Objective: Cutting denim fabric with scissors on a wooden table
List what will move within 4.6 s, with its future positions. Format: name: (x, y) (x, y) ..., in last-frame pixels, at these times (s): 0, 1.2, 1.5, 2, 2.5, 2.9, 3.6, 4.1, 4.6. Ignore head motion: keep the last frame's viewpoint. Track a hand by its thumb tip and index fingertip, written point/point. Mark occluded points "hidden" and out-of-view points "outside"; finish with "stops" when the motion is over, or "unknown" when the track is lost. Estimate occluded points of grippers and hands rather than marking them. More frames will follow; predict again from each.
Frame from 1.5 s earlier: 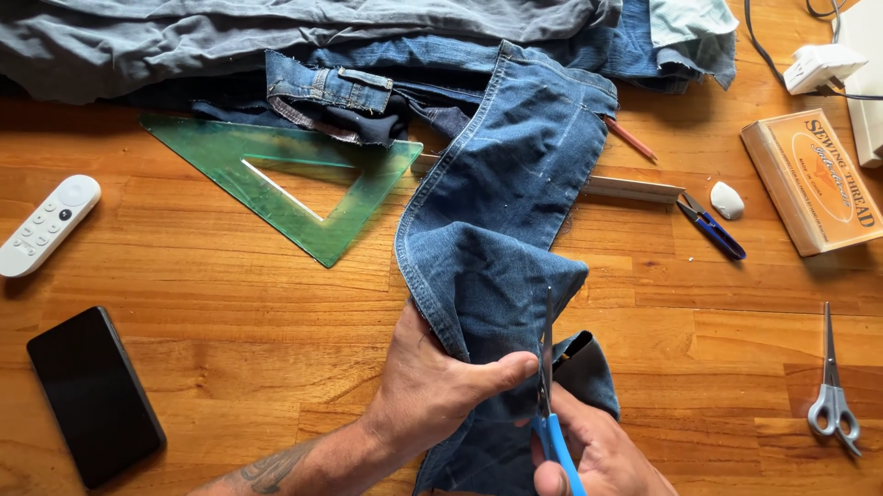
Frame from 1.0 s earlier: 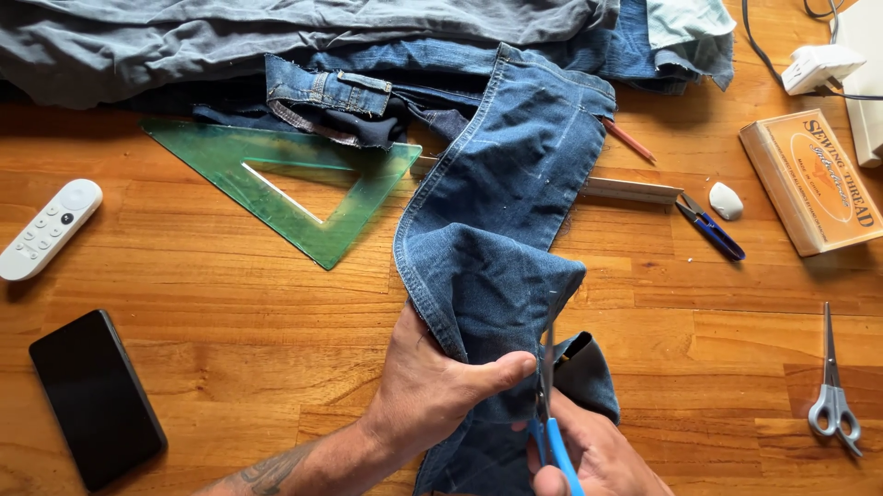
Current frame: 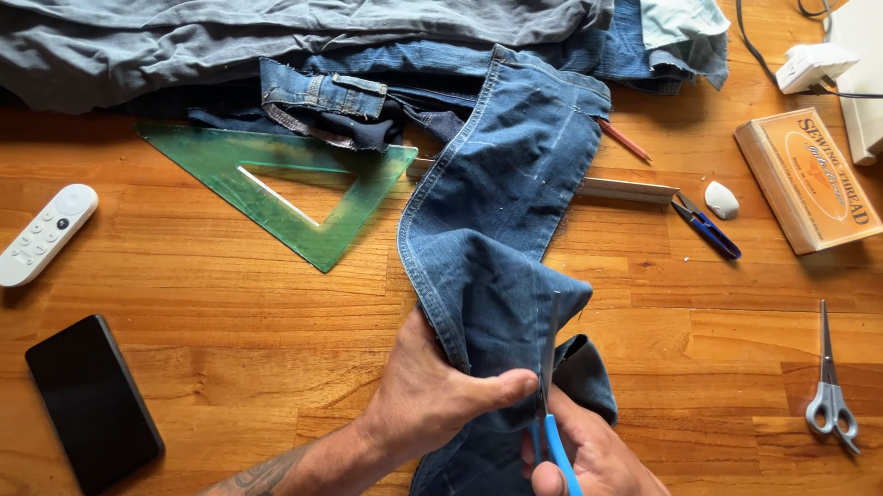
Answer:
blue-handled scissors: (545, 409) (549, 403) (550, 402) (552, 400) (554, 399) (557, 395) (561, 391) (568, 400) (568, 418)
blue denim piece with chalk marks: (494, 271) (497, 271) (498, 271) (499, 271) (500, 273) (501, 274) (507, 274) (517, 281) (512, 282)
left hand: (534, 377)/(488, 298) (540, 388)/(514, 316) (539, 392)/(510, 313) (541, 394)/(520, 325) (543, 401)/(522, 331) (543, 407)/(511, 329) (545, 412)/(529, 343) (536, 441)/(548, 350) (474, 313)/(473, 316)
right hand: (549, 478)/(498, 389) (540, 466)/(505, 383) (548, 462)/(509, 368) (546, 463)/(502, 354) (552, 464)/(503, 359) (554, 459)/(501, 355) (552, 450)/(506, 359) (572, 467)/(518, 391) (574, 495)/(509, 383)

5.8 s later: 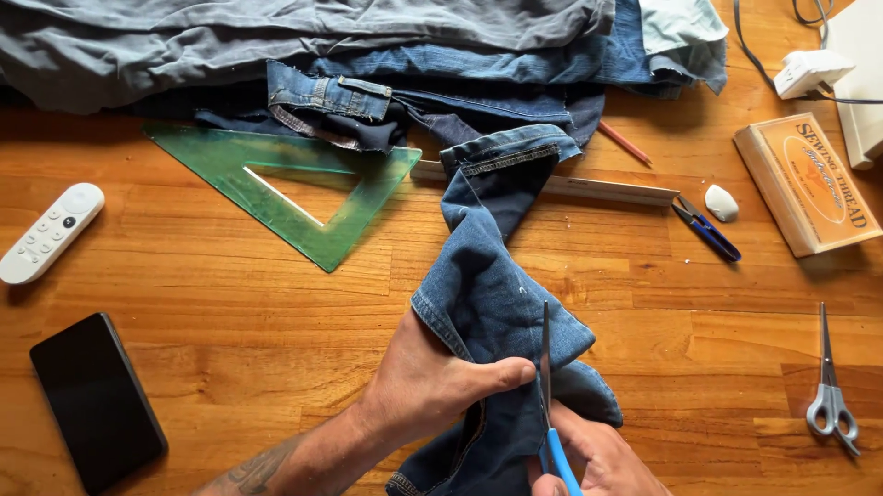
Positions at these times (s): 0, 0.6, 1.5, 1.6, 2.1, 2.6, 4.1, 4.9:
left hand: (540, 367)/(518, 272) (536, 366)/(520, 303) (535, 365)/(501, 234) (540, 365)/(523, 302) (540, 367)/(523, 310) (538, 366)/(520, 310) (539, 391)/(527, 322) (537, 407)/(538, 332)
right hand: (539, 477)/(501, 422) (547, 474)/(506, 386) (545, 477)/(509, 384) (546, 477)/(508, 405) (542, 475)/(506, 399) (542, 470)/(505, 397) (539, 471)/(503, 383) (546, 468)/(503, 376)

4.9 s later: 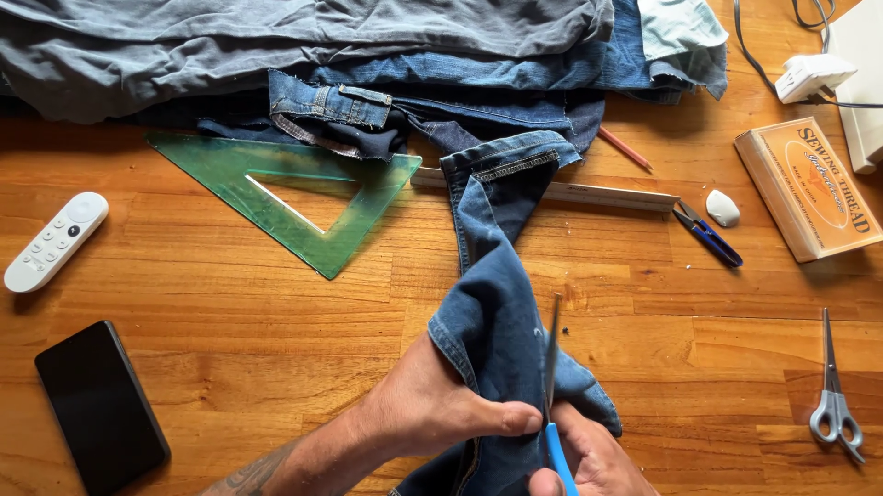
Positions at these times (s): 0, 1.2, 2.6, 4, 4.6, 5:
left hand: (535, 416)/(537, 341) (534, 355)/(525, 331) (540, 370)/(526, 346) (549, 399)/(543, 351) (551, 404)/(547, 357) (545, 407)/(544, 338)
right hand: (545, 478)/(504, 383) (560, 490)/(506, 378) (549, 481)/(513, 399) (550, 484)/(530, 388) stops

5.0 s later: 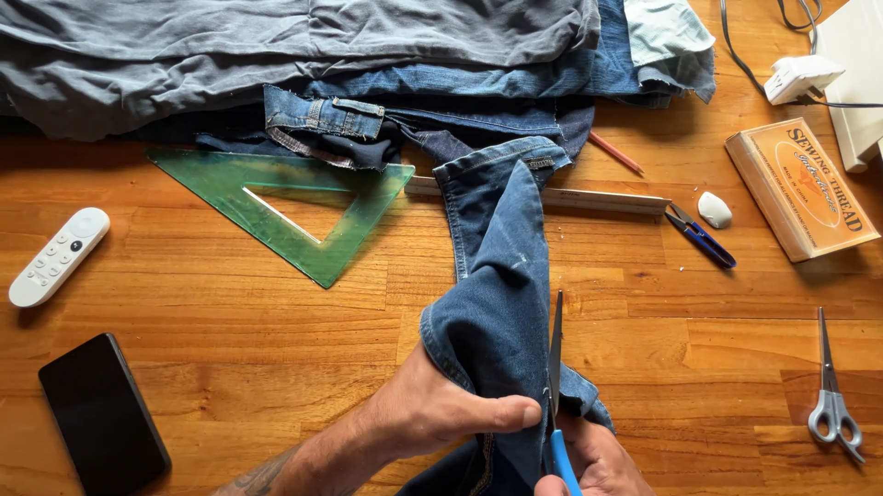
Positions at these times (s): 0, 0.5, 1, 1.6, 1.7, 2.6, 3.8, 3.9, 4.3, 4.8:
left hand: (536, 409)/(536, 341) (508, 362)/(511, 345) (526, 371)/(513, 318) (533, 374)/(516, 330) (532, 374)/(513, 328) (535, 383)/(519, 321) (537, 405)/(519, 318) (537, 404)/(525, 331) (538, 416)/(518, 323) (540, 422)/(529, 338)
right hand: (546, 484)/(524, 396) (552, 495)/(520, 418) outside/(530, 460) (545, 490)/(512, 436) (535, 491)/(518, 428) (542, 479)/(513, 419) (552, 486)/(530, 405) (548, 485)/(527, 412) (552, 490)/(532, 414) (550, 493)/(530, 428)

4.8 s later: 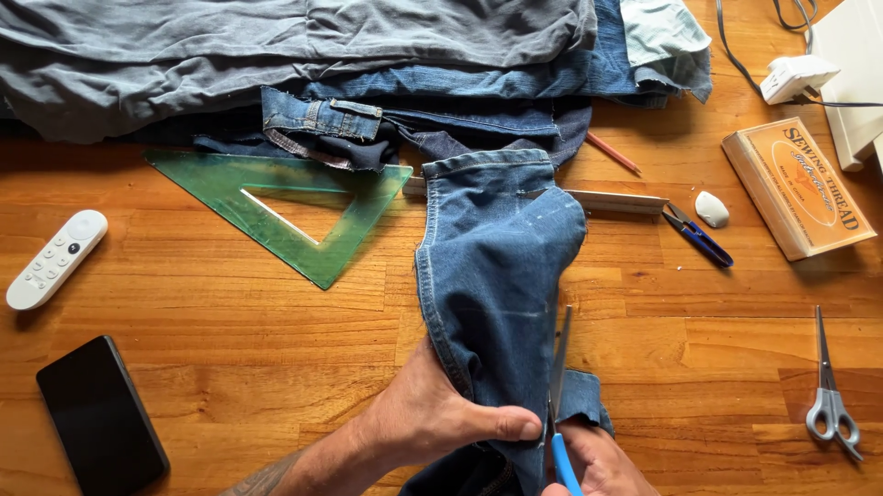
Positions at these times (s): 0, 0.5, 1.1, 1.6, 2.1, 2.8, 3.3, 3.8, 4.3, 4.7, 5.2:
blue-handled scissors: (555, 426) (556, 421) (555, 420) (557, 418) (563, 415) (566, 410) (570, 404) (573, 400) (571, 395) (591, 363) (558, 303)
blue denim piece with chalk marks: (499, 325) (504, 326) (507, 327) (510, 330) (514, 329) (521, 333) (523, 335) (523, 342) (521, 349) (528, 331) (503, 298)
left hand: (538, 423)/(527, 339) (537, 426)/(517, 328) (538, 442)/(521, 350) (540, 449)/(534, 364) (543, 454)/(530, 365) (539, 461)/(542, 374) (537, 463)/(545, 383) (541, 474)/(554, 399) (534, 478)/(554, 406) (472, 493)/(549, 368) (515, 243)/(521, 224)
right hand: (549, 493)/(529, 428) (551, 486)/(529, 415) (552, 486)/(523, 417) (553, 484)/(525, 414) (562, 481)/(529, 414) (562, 476)/(522, 401) (570, 467)/(521, 388) (578, 462)/(522, 377) (570, 455)/(519, 393) (588, 440)/(550, 374) (530, 363)/(530, 328)

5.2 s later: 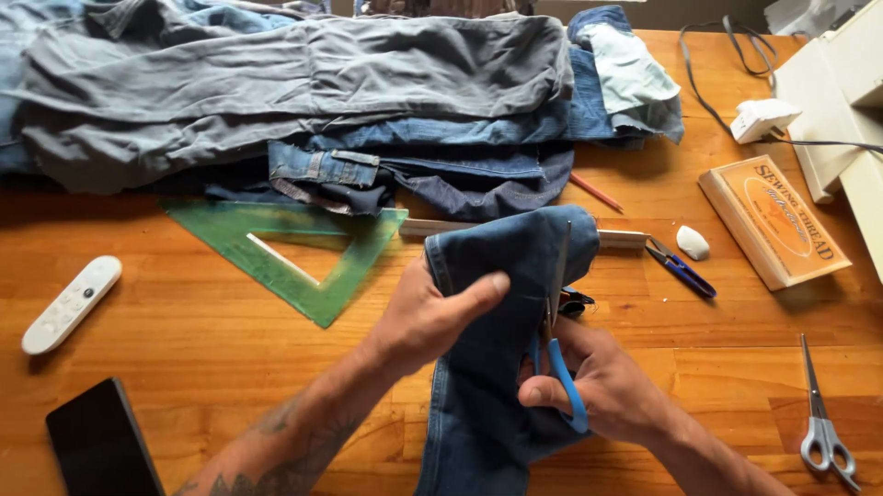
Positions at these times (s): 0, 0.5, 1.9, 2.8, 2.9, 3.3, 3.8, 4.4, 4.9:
blue denim piece with chalk marks: (497, 331) (501, 342) (504, 353) (507, 351) (505, 351) (509, 354) stops
left hand: (506, 279)/(511, 261) (535, 304)/(529, 263) (540, 308)/(525, 281) (540, 306)/(528, 270) (539, 305)/(527, 273) (543, 310)/(532, 274) (537, 304)/(522, 266) (536, 304)/(519, 270) (542, 316)/(531, 279)
right hand: (525, 394)/(526, 359) (533, 399)/(504, 330) (538, 389)/(512, 367) (534, 387)/(514, 372) (531, 389)/(511, 372) (542, 392)/(514, 374) (537, 398)/(513, 382) (537, 394)/(509, 377) (544, 393)/(516, 382)

